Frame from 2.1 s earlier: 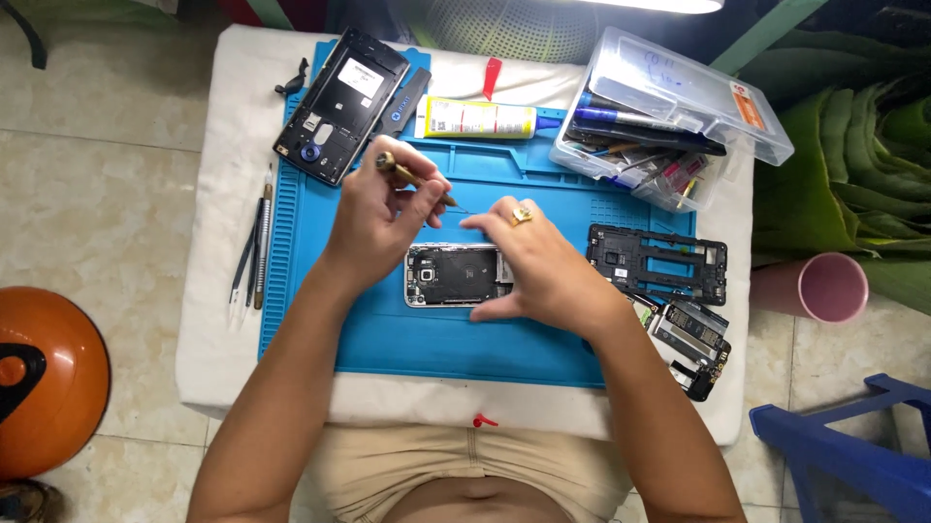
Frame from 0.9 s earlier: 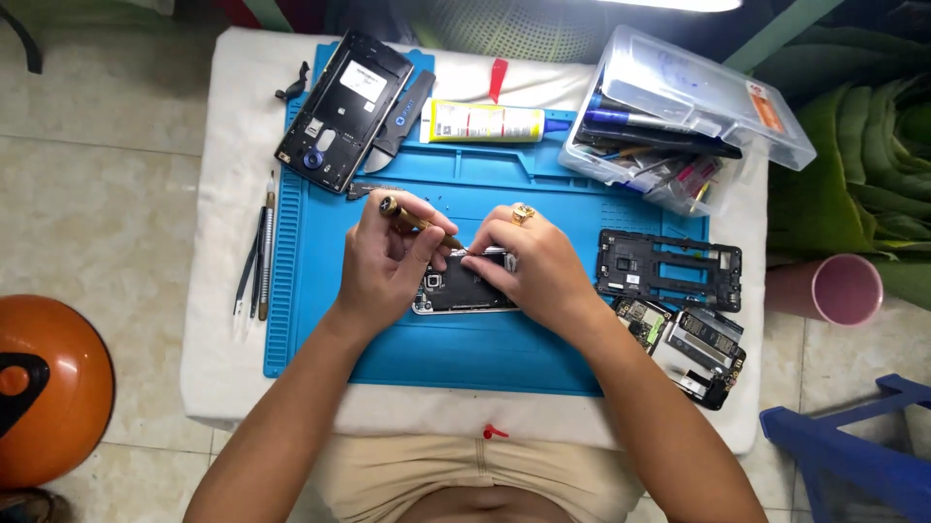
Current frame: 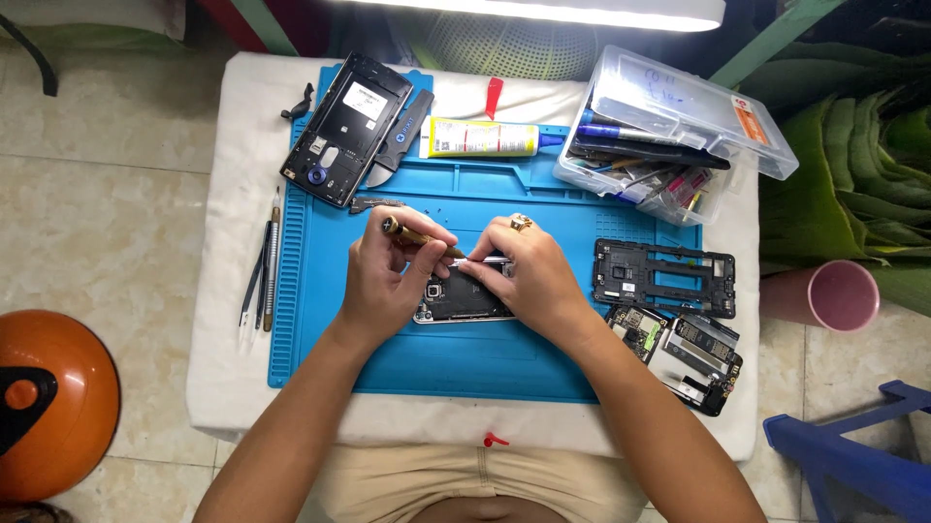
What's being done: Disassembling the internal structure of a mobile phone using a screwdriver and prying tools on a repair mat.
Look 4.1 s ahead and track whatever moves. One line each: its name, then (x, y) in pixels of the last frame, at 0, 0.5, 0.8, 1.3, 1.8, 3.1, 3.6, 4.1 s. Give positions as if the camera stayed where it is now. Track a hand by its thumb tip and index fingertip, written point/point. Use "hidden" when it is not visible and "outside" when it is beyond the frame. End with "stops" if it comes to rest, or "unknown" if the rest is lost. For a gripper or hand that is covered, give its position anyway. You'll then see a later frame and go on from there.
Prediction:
left hand: (438, 239)/(428, 232) (440, 242)/(430, 234) (453, 261)/(419, 223) (479, 314)/(476, 297) (478, 310)/(473, 298) (485, 328)/(512, 323) (485, 319)/(504, 322) (493, 325)/(507, 314)
right hand: (468, 267)/(479, 263) (467, 267)/(478, 262) (488, 293)/(483, 254) (477, 302)/(475, 258) (475, 305)/(475, 259) (478, 318)/(481, 258) stops

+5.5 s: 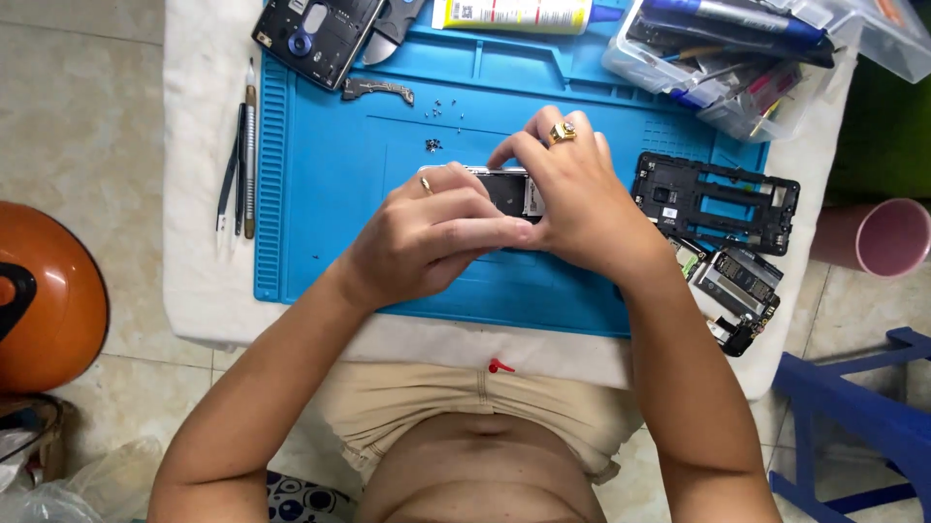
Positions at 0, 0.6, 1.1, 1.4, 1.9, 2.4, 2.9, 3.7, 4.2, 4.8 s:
gold precision screwdriver: hidden hidden hidden hidden hidden (390, 117) (399, 118) (415, 130) (415, 133) hidden
left hand: (509, 241)/(534, 239) (503, 243)/(531, 245) (508, 244)/(543, 253) (505, 245)/(537, 250) (494, 235)/(528, 218) (409, 122)/(366, 70) (416, 123)/(384, 84) (428, 129)/(389, 80) (425, 131)/(389, 86) (461, 225)/(471, 198)
right hand: (502, 231)/(500, 171) (496, 233)/(506, 174) (490, 233)/(506, 174) (492, 230)/(502, 175) (510, 231)/(504, 172) (482, 241)/(497, 167) (477, 190)/(499, 157) (483, 160)/(493, 161) (473, 169)/(490, 156) (479, 197)/(478, 161)

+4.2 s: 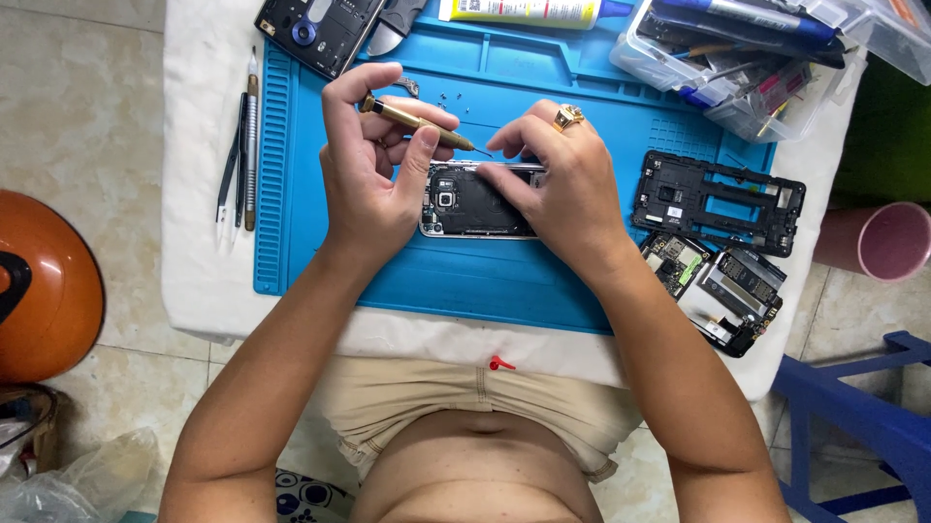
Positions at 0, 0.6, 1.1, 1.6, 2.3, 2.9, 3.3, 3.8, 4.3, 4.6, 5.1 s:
gold precision screwdriver: (423, 126) hidden hidden (430, 186) (435, 187) hidden hidden hidden hidden hidden hidden
left hand: (434, 125)/(398, 78) (467, 221)/(478, 194) (466, 221)/(480, 199) (430, 180)/(414, 144) (432, 180)/(420, 145) (452, 225)/(465, 214) (462, 226)/(476, 212) (476, 237)/(501, 225) (459, 221)/(454, 247) (447, 228)/(470, 245) (451, 221)/(485, 238)
right hand: (479, 165)/(497, 152) (485, 193)/(485, 157) (485, 195)/(488, 159) (454, 219)/(470, 204) (457, 212)/(469, 207) (473, 210)/(468, 176) (480, 205)/(471, 174) (476, 214)/(473, 178) (482, 207)/(476, 180) stops

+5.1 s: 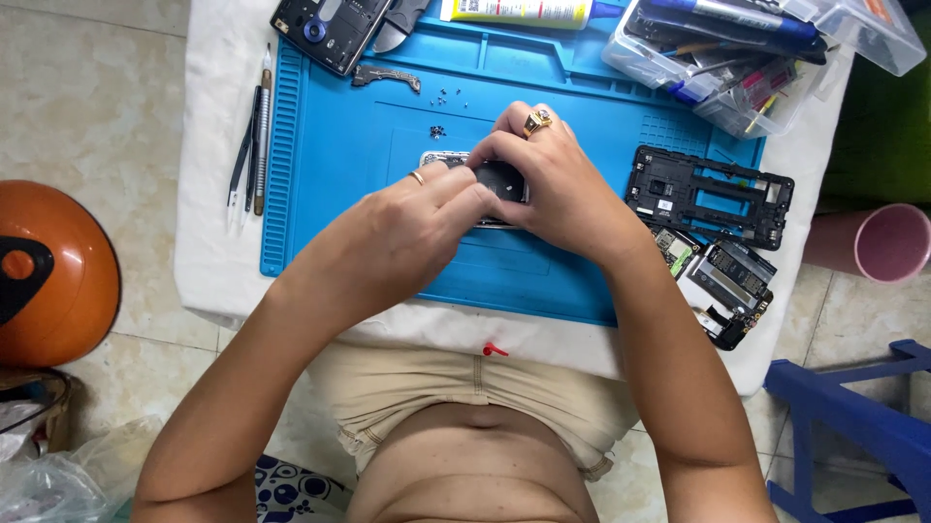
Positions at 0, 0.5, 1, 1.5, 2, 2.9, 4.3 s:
left hand: (446, 205)/(478, 221) (464, 223)/(513, 220) (480, 227)/(496, 224) (470, 214)/(484, 223) (462, 211)/(476, 225) (431, 52)/(445, 34) (430, 55)/(429, 39)
right hand: (477, 193)/(473, 169) (480, 202)/(472, 172) (464, 218)/(479, 171) (463, 212)/(483, 172) (458, 215)/(478, 170) (514, 130)/(505, 125) (498, 135)/(508, 143)

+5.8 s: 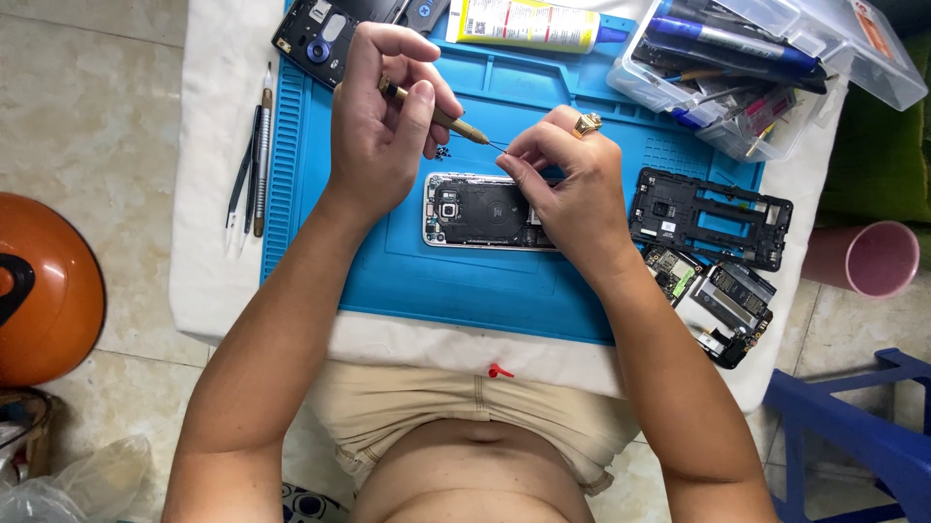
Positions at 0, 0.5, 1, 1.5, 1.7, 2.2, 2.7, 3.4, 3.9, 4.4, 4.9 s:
gold precision screwdriver: (441, 116) (443, 124) hidden hidden hidden hidden hidden hidden hidden (410, 80) (404, 91)
left hand: (432, 77)/(431, 58) (434, 86)/(434, 67) (520, 220)/(538, 223) (528, 234)/(546, 230) (531, 233)/(549, 239) (544, 215)/(545, 244) (534, 231)/(541, 243) (555, 228)/(563, 245) (558, 244)/(589, 250) (383, 36)/(397, 18) (379, 44)/(400, 26)
right hand: (498, 154)/(509, 165) (507, 182)/(513, 148) (522, 196)/(523, 181) (522, 196)/(523, 183) (524, 195)/(523, 184) (546, 192)/(524, 185) (543, 190)/(526, 188) (522, 187)/(523, 184) (520, 199)/(526, 179) (513, 182)/(522, 182) (520, 167)/(523, 170)

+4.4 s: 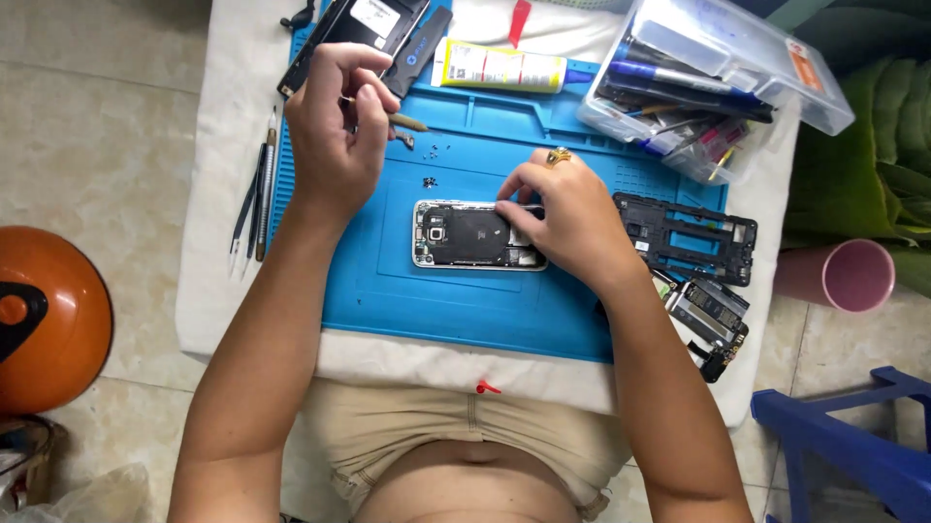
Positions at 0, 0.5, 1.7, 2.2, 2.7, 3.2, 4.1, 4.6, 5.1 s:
gold precision screwdriver: (396, 118) (392, 127) (427, 148) (429, 149) (434, 152) hidden hidden hidden hidden
left hand: (372, 81)/(384, 67) (369, 88)/(388, 73) (404, 102)/(426, 92) (412, 107)/(431, 94) (420, 111)/(437, 99) (485, 214)/(511, 208) (538, 223)/(541, 236) (513, 233)/(536, 243) (511, 240)/(565, 242)
right hand: (496, 206)/(504, 206) (502, 192)/(505, 195) (480, 192)/(485, 183) (483, 191)/(490, 193) (481, 192)/(496, 194) (518, 211)/(513, 207) (527, 214)/(513, 211) (537, 209)/(513, 210) (535, 207)/(514, 208)

